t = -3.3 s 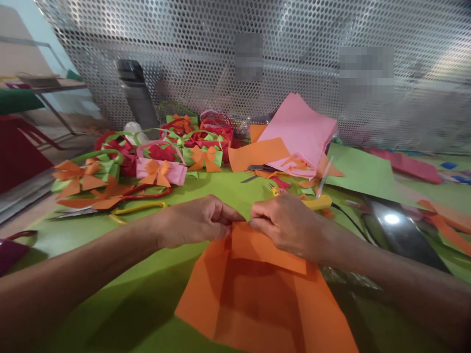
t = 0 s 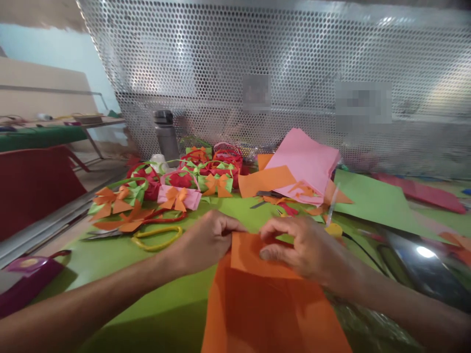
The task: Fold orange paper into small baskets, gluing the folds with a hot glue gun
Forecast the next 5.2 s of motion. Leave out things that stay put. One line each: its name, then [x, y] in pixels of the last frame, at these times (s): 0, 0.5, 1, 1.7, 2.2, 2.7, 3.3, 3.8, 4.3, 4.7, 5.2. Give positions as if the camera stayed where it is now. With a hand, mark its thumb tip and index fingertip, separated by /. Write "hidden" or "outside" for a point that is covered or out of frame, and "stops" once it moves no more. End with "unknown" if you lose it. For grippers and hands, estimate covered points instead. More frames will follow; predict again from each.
creased orange paper sheet: [269, 299] [263, 300] [261, 298] [275, 309] [270, 318] [265, 324] [260, 325] [263, 324] [258, 327] [254, 309] [254, 293]
right hand: [259, 249]/[263, 247] [260, 256]/[284, 256] [262, 242]/[272, 254] [269, 238]/[278, 247] [267, 247]/[281, 254] [264, 253]/[272, 261] [257, 251]/[267, 263] [260, 247]/[262, 258] [261, 247]/[262, 258] [264, 244]/[267, 256] [268, 234]/[273, 245]

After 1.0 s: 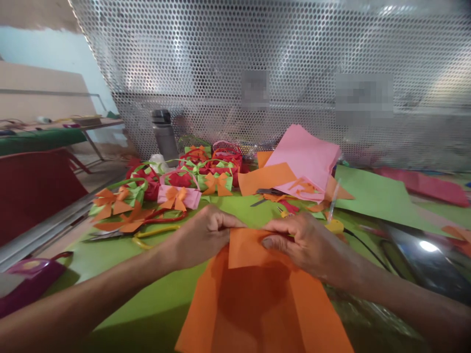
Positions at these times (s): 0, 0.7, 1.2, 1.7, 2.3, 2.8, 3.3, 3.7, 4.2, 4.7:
creased orange paper sheet: [261, 296] [276, 306] [271, 315] [266, 322] [262, 322] [264, 321] [260, 324] [255, 306] [255, 290] [251, 292]
right hand: [262, 240]/[273, 251] [269, 236]/[278, 245] [267, 245]/[281, 251] [265, 251]/[273, 258] [258, 249]/[267, 261] [260, 244]/[263, 256] [262, 245]/[263, 256] [264, 241]/[267, 254] [268, 232]/[273, 243] [269, 234]/[274, 248]

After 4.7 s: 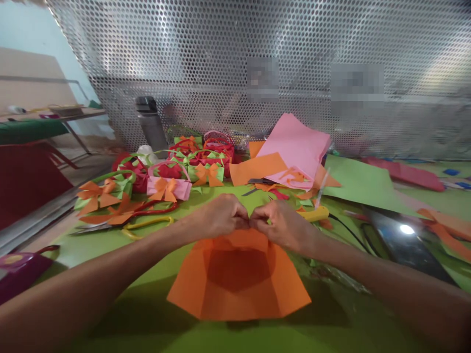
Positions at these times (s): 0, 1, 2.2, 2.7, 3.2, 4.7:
creased orange paper sheet: [238, 275] [241, 248] [246, 250] [244, 249] [246, 256] [249, 249]
right hand: [257, 221]/[262, 234] [269, 209]/[266, 218] [273, 205]/[270, 216] [269, 205]/[273, 220] [270, 204]/[271, 218] [270, 209]/[267, 225]

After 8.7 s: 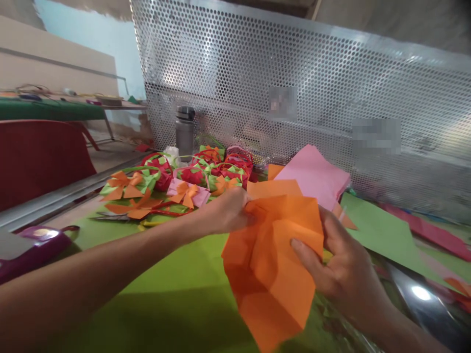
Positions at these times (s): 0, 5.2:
creased orange paper sheet: [272, 265] [260, 287]
left hand: [252, 225]/[253, 223] [261, 237]/[254, 240]

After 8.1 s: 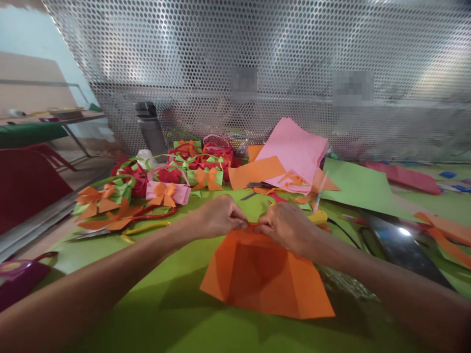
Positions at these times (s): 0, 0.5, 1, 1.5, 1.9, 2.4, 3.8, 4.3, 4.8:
creased orange paper sheet: [265, 275] [266, 276] [271, 270] [262, 272] [257, 268] [264, 265] [264, 257] [250, 260] [240, 257]
left hand: [243, 225]/[236, 236] [242, 222]/[233, 234] [242, 223]/[238, 234] [243, 221]/[246, 233] [240, 219]/[248, 229] [238, 214]/[244, 221] [234, 206]/[242, 210] [240, 212]/[238, 226] [238, 214]/[237, 223]
right hand: [259, 227]/[273, 238] [256, 226]/[273, 239] [260, 225]/[273, 238] [257, 222]/[263, 233] [267, 224]/[264, 231] [274, 222]/[271, 230] [268, 214]/[272, 227] [264, 216]/[268, 230] [266, 218]/[269, 231]

